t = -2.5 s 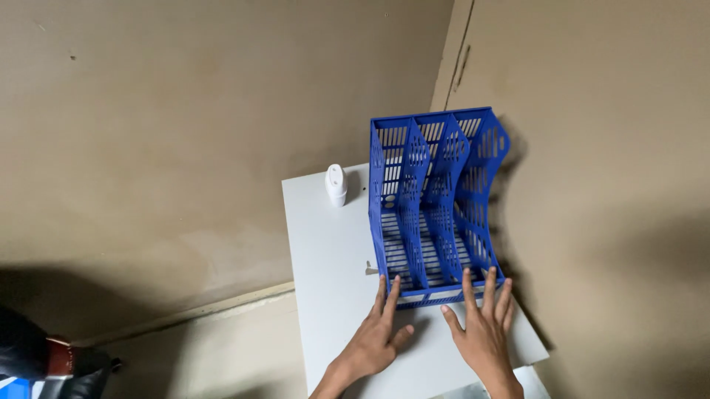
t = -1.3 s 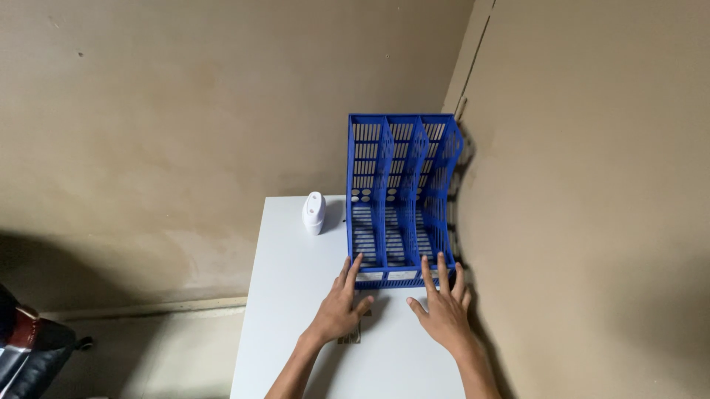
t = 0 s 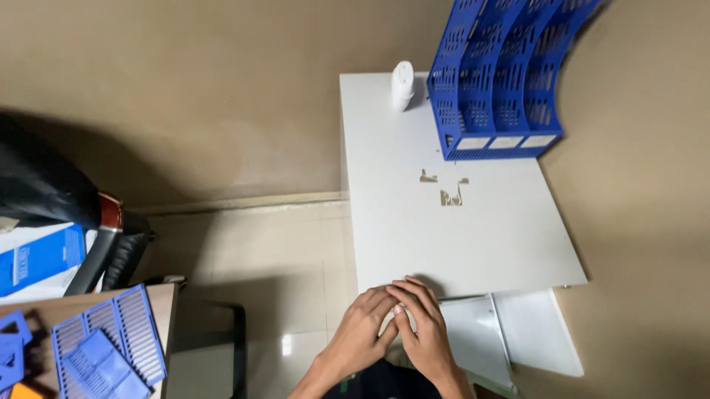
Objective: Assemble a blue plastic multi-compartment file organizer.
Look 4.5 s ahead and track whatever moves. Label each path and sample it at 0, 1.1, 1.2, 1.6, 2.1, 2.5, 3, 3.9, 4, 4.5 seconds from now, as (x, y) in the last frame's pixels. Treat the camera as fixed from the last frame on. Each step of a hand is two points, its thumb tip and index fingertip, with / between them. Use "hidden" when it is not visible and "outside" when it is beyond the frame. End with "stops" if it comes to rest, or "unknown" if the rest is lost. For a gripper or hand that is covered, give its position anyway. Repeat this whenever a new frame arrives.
blue rectangular slatted base panel: (117, 332) (117, 332) (117, 332) (117, 332) (117, 332) (117, 332) (117, 332) (117, 332) (107, 310) (123, 305)
small narrow blue front panel: (105, 368) (105, 368) (105, 368) (105, 368) (105, 368) (105, 368) (105, 368) (105, 368) (95, 336) (80, 343)
left hand: (397, 321)/(400, 297) outside outside outside outside outside outside outside/(59, 378) outside/(73, 374) outside/(59, 377)
right hand: (397, 307)/(390, 288) outside outside outside outside outside outside (128, 335)/(146, 322) (141, 334)/(158, 325) (156, 333)/(161, 329)

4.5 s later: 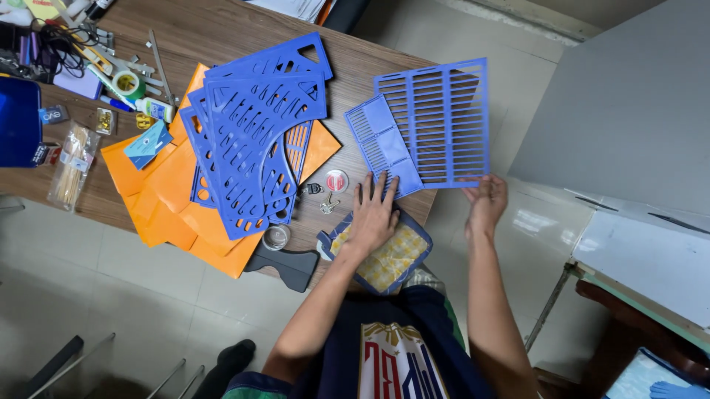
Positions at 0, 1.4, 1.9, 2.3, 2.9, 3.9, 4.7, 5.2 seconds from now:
blue rectangular slatted base panel: (436, 126) (385, 203) (369, 212) (376, 218) (406, 242) (383, 226) (344, 237) (344, 237)
small narrow blue front panel: (384, 147) (371, 134) stops
left hand: (397, 213)/(395, 178) (318, 229)/(301, 202) (313, 225)/(319, 211) (320, 223)/(325, 209) (340, 233)/(351, 224) (334, 228)/(334, 205) (264, 212)/(213, 186) (263, 212)/(223, 187)
right hand: (485, 177)/(485, 174) (458, 257)/(449, 248) (451, 263)/(443, 251) (465, 265)/(453, 239) (493, 270)/(473, 245) (431, 248)/(434, 241) (283, 200)/(291, 182) (268, 190)/(274, 175)

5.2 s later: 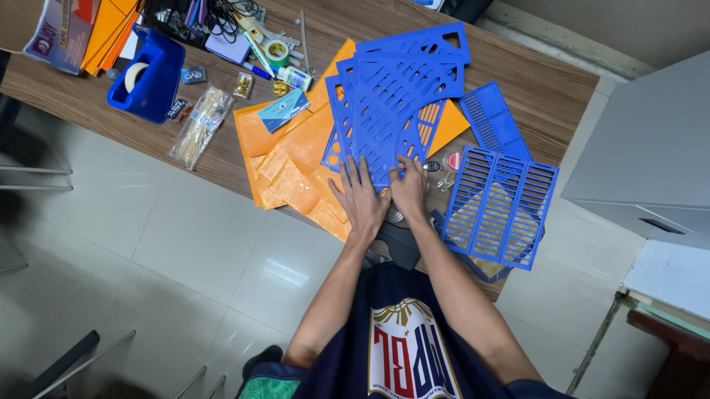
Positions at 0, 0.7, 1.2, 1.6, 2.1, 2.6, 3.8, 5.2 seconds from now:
blue rectangular slatted base panel: (499, 207) (499, 207) (499, 207) (499, 207) (504, 212) (507, 215) (489, 215) (535, 122)
blue curved slotted divider panel: (388, 109) (400, 85) (466, 111) (524, 213) (521, 243) (537, 234) (546, 207) (594, 111)
left hand: (390, 188)/(360, 158) (399, 186)/(348, 148) (450, 226)/(398, 164) (478, 316)/(449, 237) (452, 244)/(440, 225) (455, 238)/(446, 227) (492, 149)/(482, 136) (503, 189)/(505, 159)
right hand: (393, 169)/(399, 156) (396, 167)/(399, 156) (446, 207)/(461, 187) (498, 236)/(513, 214) (507, 273)/(504, 258) (521, 261)/(520, 247) (554, 214)/(534, 217) (594, 125)/(581, 125)

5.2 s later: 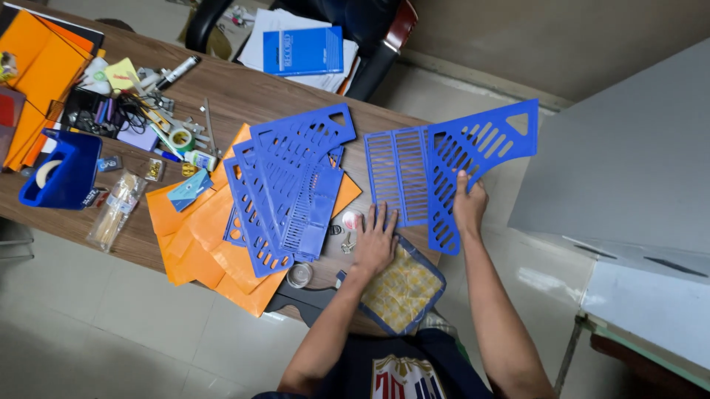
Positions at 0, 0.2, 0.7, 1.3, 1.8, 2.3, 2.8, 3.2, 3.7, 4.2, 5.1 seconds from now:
blue rectangular slatted base panel: (410, 177) (413, 175) (421, 178) (421, 178) (421, 178) (421, 178) (421, 178) (421, 178) (423, 174) (428, 179) (420, 177)
blue curved slotted divider panel: (464, 161) (440, 200) (433, 241) (420, 250) (416, 246) (413, 244) (414, 247) (412, 250) (403, 222) (403, 202) (397, 191)
left hand: (398, 239)/(395, 211) (388, 240)/(384, 208) (389, 263)/(386, 233) (379, 301)/(392, 277) (361, 301)/(383, 278) (377, 219)/(389, 196) (373, 216)/(390, 199) (370, 215)/(391, 199) (370, 212)/(393, 176) (373, 199)/(388, 173) (367, 173)/(376, 139)
right hand: (462, 175)/(456, 174) (440, 222)/(438, 224) (429, 264)/(427, 262) (418, 279)/(420, 282) (413, 278)/(418, 287) (411, 277)/(415, 286) (412, 277)/(414, 281) (412, 278)/(415, 280) (403, 253)/(407, 262) (403, 231)/(407, 237) (398, 219)/(403, 222)

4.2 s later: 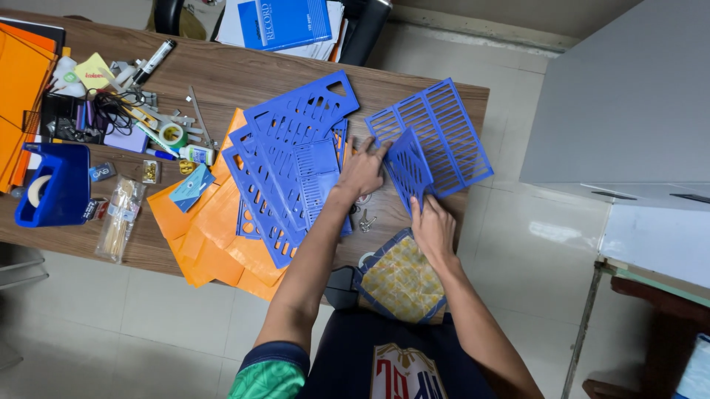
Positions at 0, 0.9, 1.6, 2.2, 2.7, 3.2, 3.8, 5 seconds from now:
small narrow blue front panel: (319, 183) (319, 183) (319, 183) (319, 183) (325, 187) (330, 189) (320, 196) (305, 205)
blue curved slotted divider panel: (408, 170) (401, 158) (367, 131) (364, 159) stops
blue curved slotted divider panel: (288, 139) (288, 139) (288, 139) (288, 139) (286, 156) (272, 178) (267, 182) (468, 174)
blue curved slotted divider panel: (271, 163) (271, 163) (271, 163) (271, 163) (272, 175) (265, 188) (266, 192) (260, 186)
left hand: (376, 172)/(388, 142) (365, 145)/(370, 108) (353, 164)/(344, 130) (314, 228)/(303, 210) (293, 228)/(270, 217) (263, 260)/(237, 251) (244, 263)/(244, 253) (371, 233)/(378, 224)
right hand: (414, 200)/(418, 205) (407, 188)/(411, 191) (379, 163)/(387, 164) (378, 213)/(387, 192) (335, 217)/(348, 192) (346, 213)/(350, 194) (341, 218)/(342, 201) (450, 216)/(451, 194)

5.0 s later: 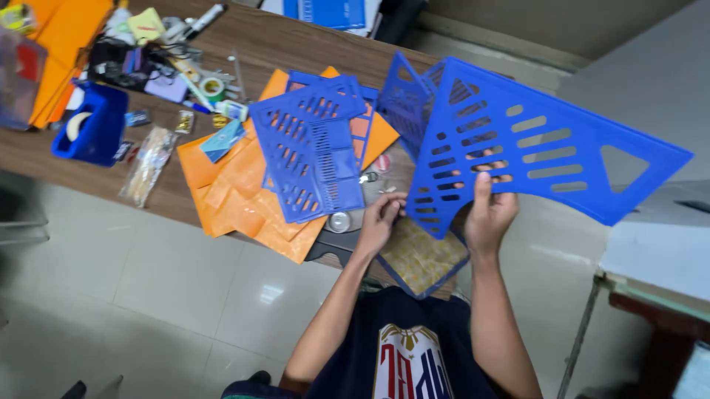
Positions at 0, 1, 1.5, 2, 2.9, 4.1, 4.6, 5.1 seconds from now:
blue rectangular slatted base panel: (435, 89) (435, 89) (435, 89) (435, 89) (460, 117) (447, 123) (449, 129) (447, 131)
blue curved slotted divider panel: (405, 105) (405, 105) (405, 105) (405, 105) (419, 127) (403, 141) (407, 139) (406, 132)
blue curved slotted divider panel: (505, 144) (476, 173) (478, 181) (493, 184) (480, 145) (448, 136) (504, 151) (521, 181)
left hand: (396, 202)/(403, 195) (463, 206)/(450, 181) (459, 213)/(442, 198) (455, 212)/(441, 192) (455, 209)/(444, 185) (443, 202)/(419, 177) (448, 199)/(427, 173) (489, 242)/(497, 222)
right hand: (485, 175)/(488, 156) (498, 193)/(499, 193) (499, 202)/(499, 200) (505, 196)/(504, 193) (499, 155)/(491, 153) (472, 130)/(461, 133) (523, 158)/(514, 159) (538, 194)/(532, 189)

